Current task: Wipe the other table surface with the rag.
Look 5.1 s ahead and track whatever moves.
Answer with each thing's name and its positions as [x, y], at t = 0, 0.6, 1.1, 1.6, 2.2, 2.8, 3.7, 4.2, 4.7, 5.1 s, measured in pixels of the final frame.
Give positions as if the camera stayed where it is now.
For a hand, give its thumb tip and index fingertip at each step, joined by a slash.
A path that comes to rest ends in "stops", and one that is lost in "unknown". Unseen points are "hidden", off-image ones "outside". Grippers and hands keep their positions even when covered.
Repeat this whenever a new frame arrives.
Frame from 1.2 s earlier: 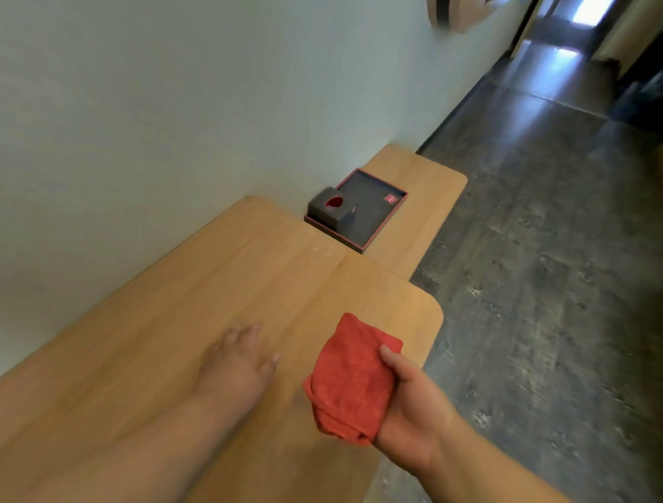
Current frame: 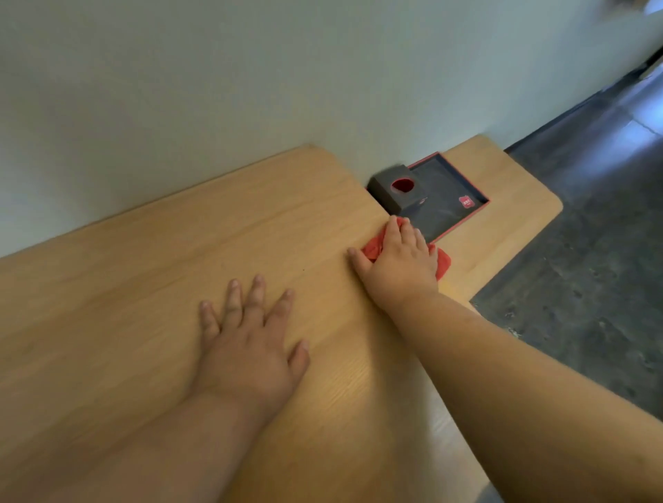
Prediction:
red rag: [406, 249] [338, 211] [410, 274] [314, 168] [456, 338] [336, 193] [425, 306] [303, 183] [473, 340] [360, 225]
left hand: [306, 337]/[285, 280] [305, 337]/[282, 281] [271, 301]/[230, 264] [280, 297]/[264, 251] [291, 305]/[264, 257] [301, 309]/[263, 252] [301, 309]/[263, 253] [306, 312]/[265, 252] [306, 314]/[271, 255] [305, 313]/[271, 254]
right hand: [353, 244]/[395, 216] [307, 235]/[307, 202] [372, 289]/[389, 247] [284, 184]/[290, 158] [432, 380]/[419, 323] [295, 218]/[304, 180] [381, 337]/[393, 279] [245, 202]/[276, 168] [425, 375]/[442, 316] [312, 243]/[333, 207]

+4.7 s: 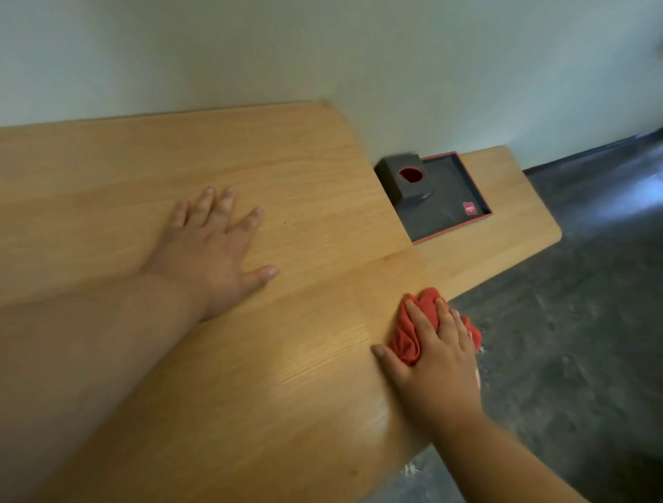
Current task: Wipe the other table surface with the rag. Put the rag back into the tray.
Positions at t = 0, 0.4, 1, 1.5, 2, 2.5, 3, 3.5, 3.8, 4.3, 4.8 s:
red rag: [432, 328] [354, 194] [395, 254] [457, 353] [535, 444] outside outside outside [651, 122] [491, 162] [447, 174]
left hand: [278, 264]/[258, 201] [276, 263]/[258, 200] [276, 267]/[258, 204] [267, 358]/[266, 276] [527, 400]/[467, 352] outside outside outside [635, 102]/[621, 107] [477, 155]/[467, 156] [446, 169]/[423, 159]
right hand: [377, 349]/[410, 300] [301, 200]/[332, 171] [351, 269]/[374, 232] [477, 330]/[460, 326] outside/[543, 369] outside outside outside outside [498, 150]/[498, 145] [459, 172]/[453, 165]

